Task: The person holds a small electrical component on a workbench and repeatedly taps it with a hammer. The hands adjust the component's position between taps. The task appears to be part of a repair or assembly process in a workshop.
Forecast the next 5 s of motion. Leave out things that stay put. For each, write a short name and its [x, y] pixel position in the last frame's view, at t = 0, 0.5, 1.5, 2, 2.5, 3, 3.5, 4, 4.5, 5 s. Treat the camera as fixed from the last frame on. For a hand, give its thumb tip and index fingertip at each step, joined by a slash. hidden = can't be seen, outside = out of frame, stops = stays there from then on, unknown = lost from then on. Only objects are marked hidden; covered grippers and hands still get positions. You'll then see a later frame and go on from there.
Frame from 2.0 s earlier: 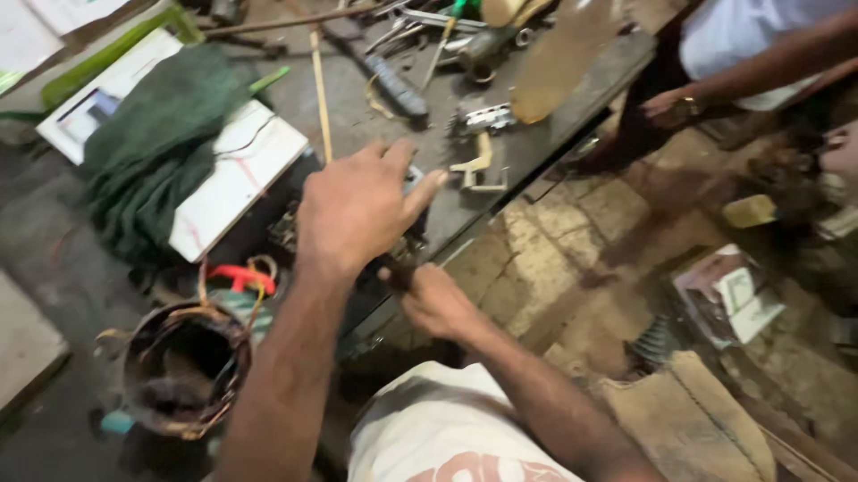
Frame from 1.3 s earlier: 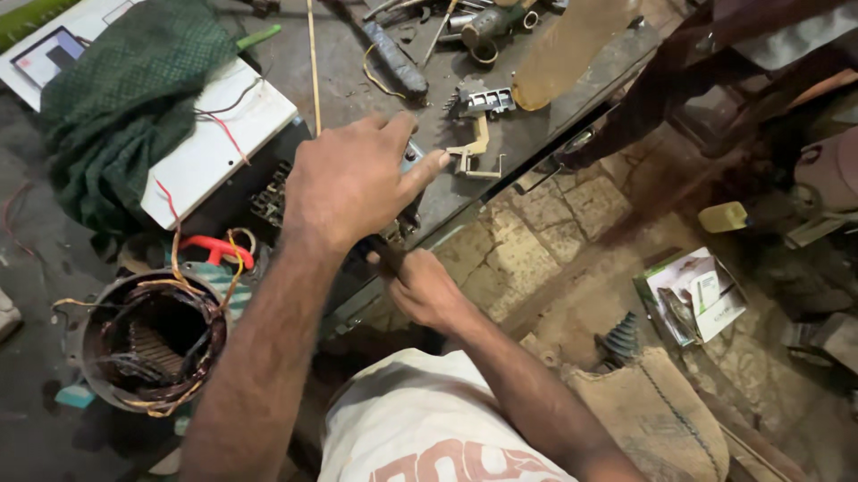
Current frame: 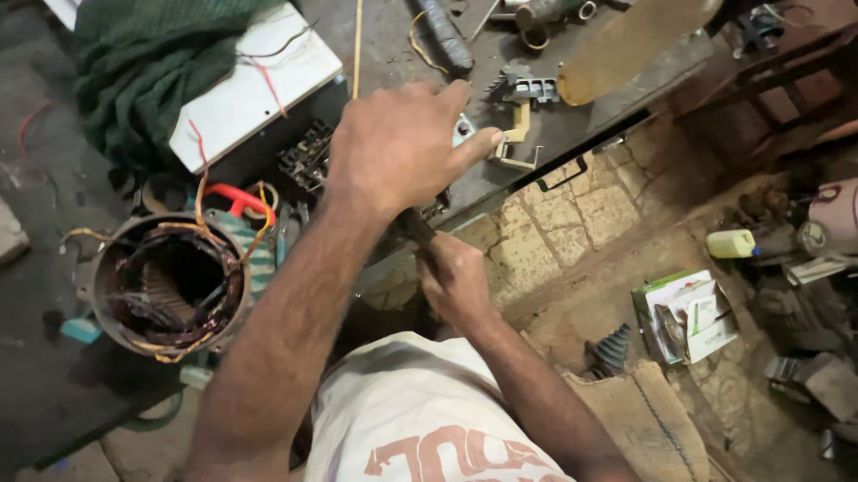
black electrical contactor with metal base plate: [429, 171] [418, 171] [428, 173] [426, 177] [424, 180] [422, 176] [417, 181] [415, 179] [410, 181] [418, 170]
left hand: [494, 136]/[449, 104] [485, 135]/[440, 102] [491, 135]/[446, 105] [492, 139]/[445, 111] [494, 139]/[445, 109] [490, 138]/[441, 112] [487, 144]/[441, 113] [478, 142]/[433, 114] [474, 142]/[426, 119] [481, 128]/[437, 99]
right hand: [423, 255]/[418, 248] [403, 235]/[416, 254] [401, 233]/[396, 212] [401, 234]/[407, 231] [401, 236]/[394, 214] [400, 237]/[402, 232] [400, 239]/[398, 222] [403, 244]/[401, 257] [399, 244]/[391, 239] [408, 237]/[391, 207]

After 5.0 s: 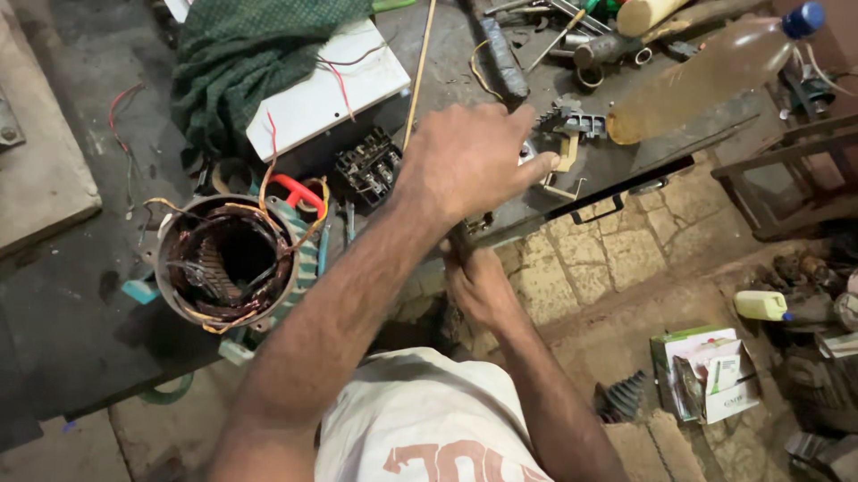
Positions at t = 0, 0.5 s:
black electrical contactor with metal base plate: [480, 190] [464, 180]
right hand: [454, 254]/[441, 222] [439, 250]/[429, 235]

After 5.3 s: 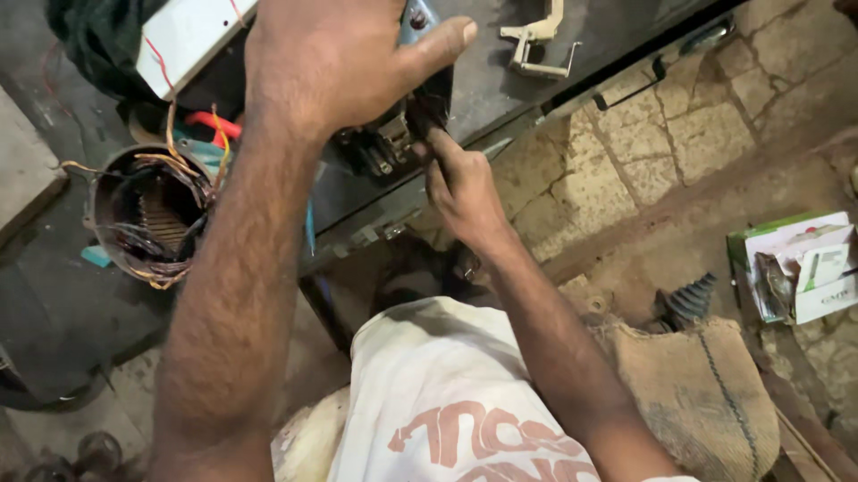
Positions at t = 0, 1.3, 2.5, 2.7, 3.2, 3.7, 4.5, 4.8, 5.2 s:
black electrical contactor with metal base plate: [391, 96] [392, 107] [386, 103] [386, 97] [385, 94] [389, 93] [372, 88] stops
dark folded strip of sandpaper: [424, 123] [483, 173] [432, 130] [427, 126] [424, 136] [424, 128] [424, 127] stops
left hand: [466, 39]/[405, 8] [463, 57]/[397, 20] [460, 49]/[396, 10] [458, 46]/[393, 18] [463, 36]/outside [463, 43]/[402, 2] [455, 23]/outside [451, 24]/outside [451, 26]/outside
right hand: [435, 163]/[427, 143] [516, 189]/[477, 184] [433, 160]/[434, 121] [429, 162]/[426, 132] [429, 157]/[424, 131] [425, 158]/[424, 140] [416, 138]/[414, 122] [427, 150]/[412, 107] [429, 157]/[423, 116]

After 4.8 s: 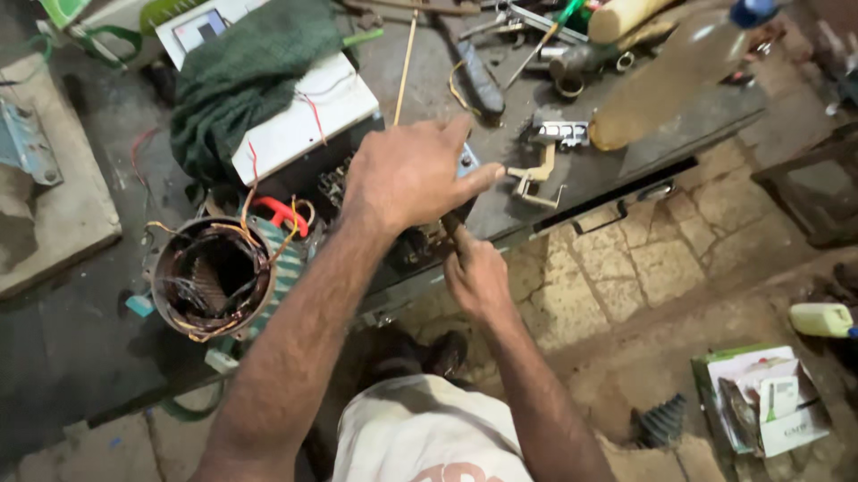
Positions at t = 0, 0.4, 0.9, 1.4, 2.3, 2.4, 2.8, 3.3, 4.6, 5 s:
black electrical contactor with metal base plate: [432, 204] [437, 203] [431, 204] [396, 213] [424, 193] [426, 192] [424, 194] [423, 205] [411, 212] [420, 208]
left hand: [498, 172]/[456, 134] [499, 174]/[455, 141] [496, 172]/[452, 138] [466, 172]/[449, 127] [490, 153]/[456, 129] [491, 152]/[457, 129] [491, 156]/[458, 130] [487, 166]/[454, 136] stops
right hand: [454, 250]/[445, 217] [454, 256]/[451, 224] [453, 253]/[449, 222] [436, 241]/[435, 230] [446, 233]/[447, 238] [448, 232]/[450, 239] [450, 234]/[448, 240] [451, 242]/[444, 246] [448, 233]/[435, 192] [450, 250]/[434, 208]

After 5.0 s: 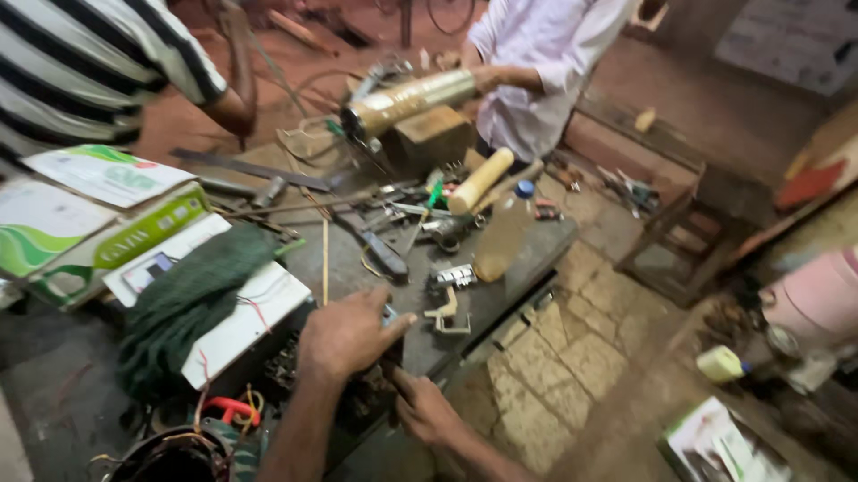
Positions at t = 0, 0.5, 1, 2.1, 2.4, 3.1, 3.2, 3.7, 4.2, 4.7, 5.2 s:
black electrical contactor with metal base plate: [369, 364] [367, 356] [366, 358] [385, 344] [383, 345] [380, 352] [379, 353] [375, 354] [373, 352] [366, 343] [364, 348]
left hand: [410, 320]/[380, 301] [410, 316]/[381, 295] [411, 318]/[381, 296] [419, 314]/[396, 288] [422, 310]/[400, 282] [416, 317]/[388, 302] [412, 319]/[386, 304] [414, 315]/[382, 298] [418, 315]/[383, 297] [402, 299]/[385, 291] [402, 298]/[386, 284]
right hand: [401, 396]/[379, 364] [401, 392]/[381, 359] [398, 388]/[383, 380] [403, 369]/[395, 370] [400, 367]/[387, 367] [408, 380]/[406, 389] [406, 385]/[405, 391] [402, 388]/[394, 378] [399, 390]/[387, 376] [392, 383]/[388, 379] [392, 383]/[385, 367]

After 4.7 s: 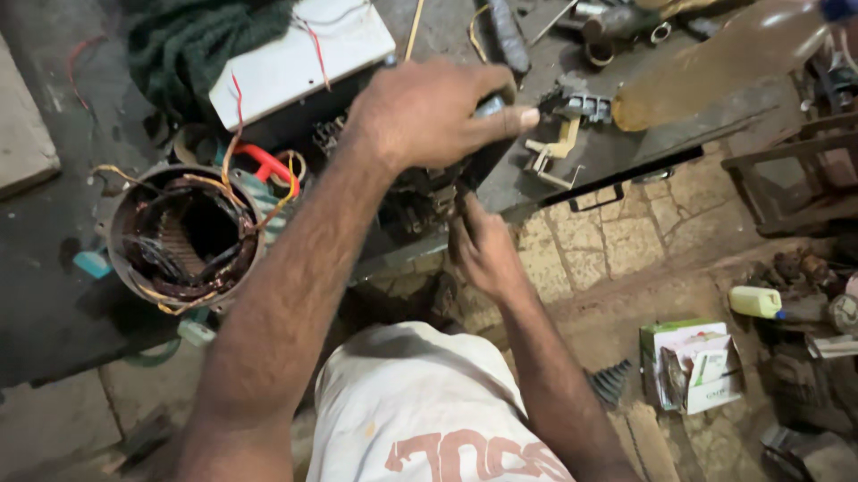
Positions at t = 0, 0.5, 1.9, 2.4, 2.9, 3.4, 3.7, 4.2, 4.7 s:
black electrical contactor with metal base plate: [449, 163] [443, 167] hidden [446, 175] [469, 174] [466, 164] stops

